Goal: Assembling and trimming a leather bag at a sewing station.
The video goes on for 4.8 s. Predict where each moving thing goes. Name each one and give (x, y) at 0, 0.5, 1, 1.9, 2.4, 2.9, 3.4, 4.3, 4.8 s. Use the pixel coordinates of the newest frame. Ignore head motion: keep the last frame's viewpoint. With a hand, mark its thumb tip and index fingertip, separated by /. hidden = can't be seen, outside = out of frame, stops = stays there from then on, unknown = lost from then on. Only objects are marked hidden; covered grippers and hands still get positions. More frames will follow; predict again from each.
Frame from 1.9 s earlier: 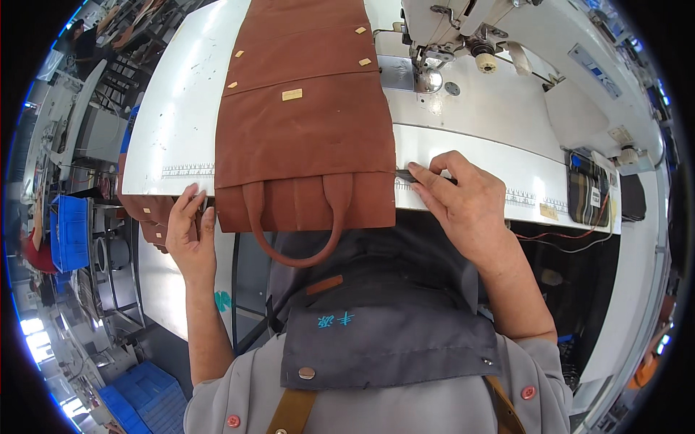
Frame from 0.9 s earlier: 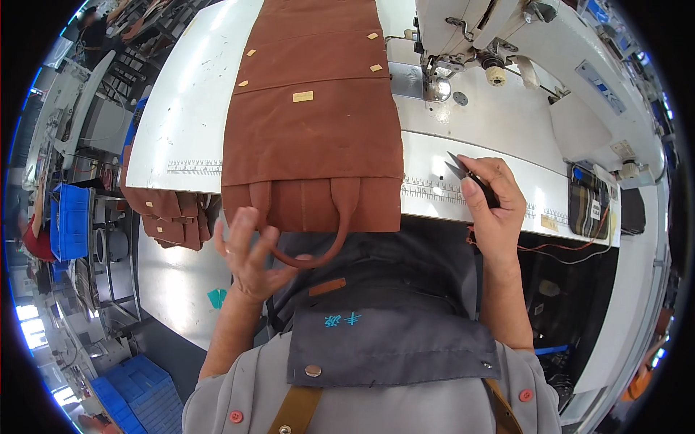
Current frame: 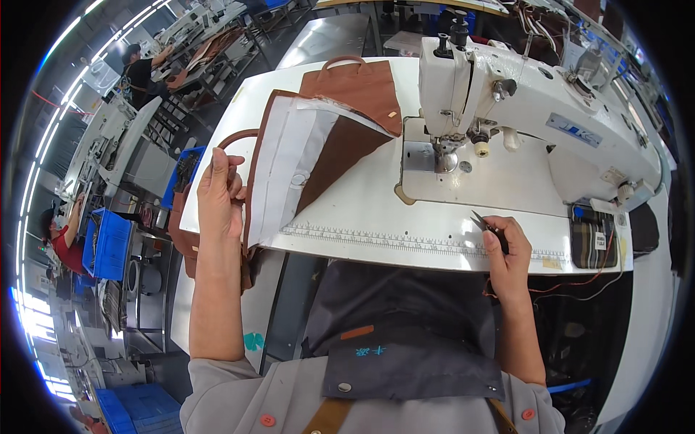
brown leather bag panel with handles: (328, 141) (331, 139) (334, 138) (332, 143) (345, 145) (345, 146) (344, 150) (345, 155) (338, 150)
black thread snips on a cord: (491, 230) (502, 236) (464, 247) (385, 133) (394, 131) stops
left hand: (214, 148)/(236, 161) (221, 139)/(243, 151) (227, 137)/(246, 144) (230, 132)/(234, 120) (339, 128)/(344, 118) (339, 125)/(341, 115) (334, 129)/(339, 125) (342, 139)/(346, 133) (339, 122)/(324, 103)
right hand: (485, 231)/(486, 221) (488, 231)/(499, 218) (441, 235)/(445, 224) (356, 132)/(356, 124) (361, 136)/(356, 131) (360, 136)/(354, 129) (358, 138)/(355, 133) stops

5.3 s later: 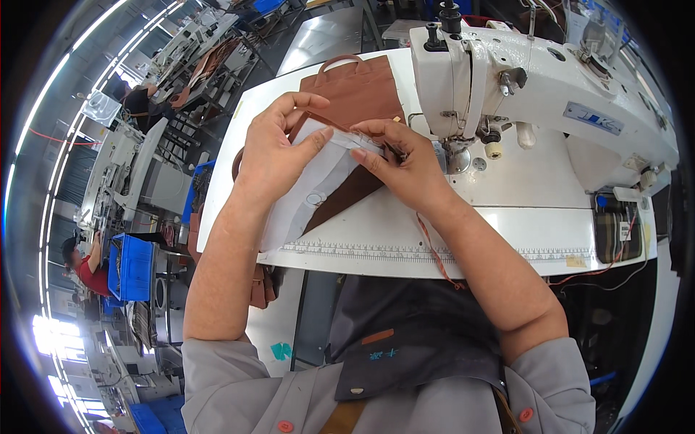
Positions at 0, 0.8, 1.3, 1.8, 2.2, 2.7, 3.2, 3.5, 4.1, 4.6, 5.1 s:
brown leather bag panel with handles: (340, 161) (346, 173) stops
black thread snips on a cord: (393, 155) (375, 192) (388, 156) (376, 194) (373, 197) (377, 172) (375, 193) (380, 168) (377, 190) (379, 169) (404, 151)
left hand: (327, 136)/(322, 107) (337, 159)/(333, 122) (338, 164)/(329, 125) (338, 158)/(327, 121) (340, 164)/(327, 123) (338, 167)/(323, 128) (338, 162)/(324, 124) (337, 163)/(323, 128) (342, 160)/(326, 124) stops
right hand: (353, 154)/(354, 131) (371, 159)/(360, 144) (374, 169)/(360, 144) (374, 164)/(362, 147) (369, 161)/(359, 144) (371, 165)/(363, 151) (372, 161)/(361, 147) (366, 162)/(358, 148) (374, 159)/(356, 143) (366, 160)/(358, 152) (362, 145)/(360, 142)

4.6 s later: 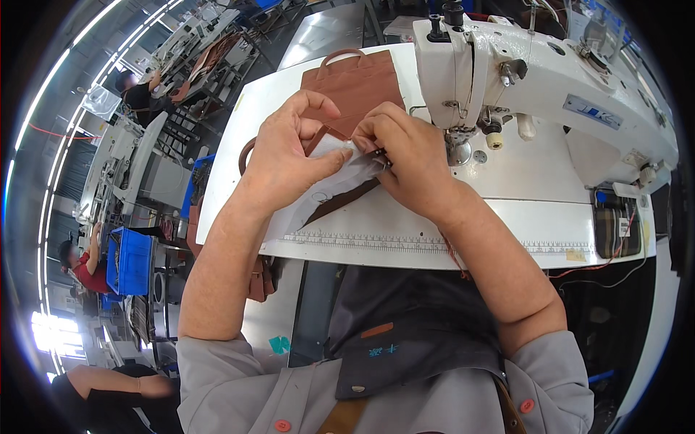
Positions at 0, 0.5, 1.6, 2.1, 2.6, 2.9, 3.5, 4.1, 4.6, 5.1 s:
black thread snips on a cord: (381, 158) (406, 141) (398, 142) (373, 183) (373, 183) (373, 175) (390, 159) (382, 163) (409, 159) (389, 158)
left hand: (341, 157)/(330, 119) (344, 153)/(331, 114) (345, 158)/(336, 118) (337, 144)/(321, 113) (338, 147)/(321, 113) (342, 152)/(324, 117) (333, 143)/(322, 110) (342, 147)/(331, 120) (327, 129)/(312, 104) (344, 147)/(350, 127)
right hand: (368, 150)/(361, 142) (364, 134)/(363, 132) (368, 148)/(368, 139) (358, 158)/(358, 147) (362, 156)/(361, 143) (366, 155)/(363, 142) (359, 156)/(366, 138) (362, 162)/(368, 146) (381, 156)/(394, 157) (356, 160)/(374, 152)

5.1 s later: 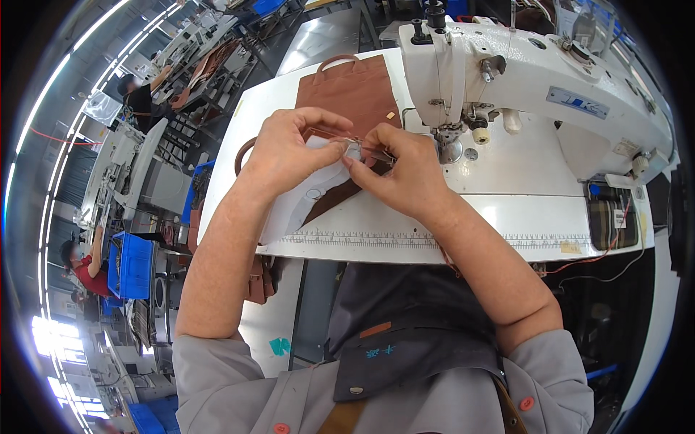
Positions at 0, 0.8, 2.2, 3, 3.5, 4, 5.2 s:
brown leather bag panel with handles: (336, 166) (343, 175) (342, 161) (343, 162) (343, 162) (344, 162) (337, 148)
black thread snips on a cord: (381, 156) (392, 160) (405, 175) (397, 177) (390, 198) (402, 188) (412, 166)
white tape backing strip: (353, 150) (363, 156) (374, 167) (366, 156) (371, 171) (388, 169) (384, 160)
left hand: (338, 147)/(345, 128) (345, 149)/(348, 136) (327, 139)/(324, 132) (330, 144)/(326, 136) (332, 144)/(328, 137) (333, 144)/(328, 138) (320, 128)/(315, 121)
right hand: (350, 159)/(367, 151) (361, 165)/(363, 174) (379, 184)/(384, 193) (373, 168)/(377, 152) (377, 199)/(375, 189) (378, 196)/(378, 171) (391, 174)/(400, 171)

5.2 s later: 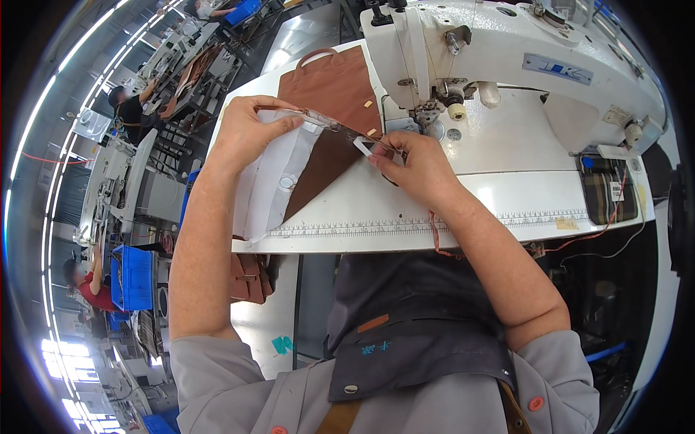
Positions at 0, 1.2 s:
brown leather bag panel with handles: (316, 141) (254, 138)
black thread snips on a cord: (393, 152) (360, 126)
white tape backing strip: (364, 149) (316, 111)
left hand: (297, 123)/(293, 117) (207, 133)/(207, 122)
right hand: (373, 162)/(381, 158) (331, 124)/(339, 96)

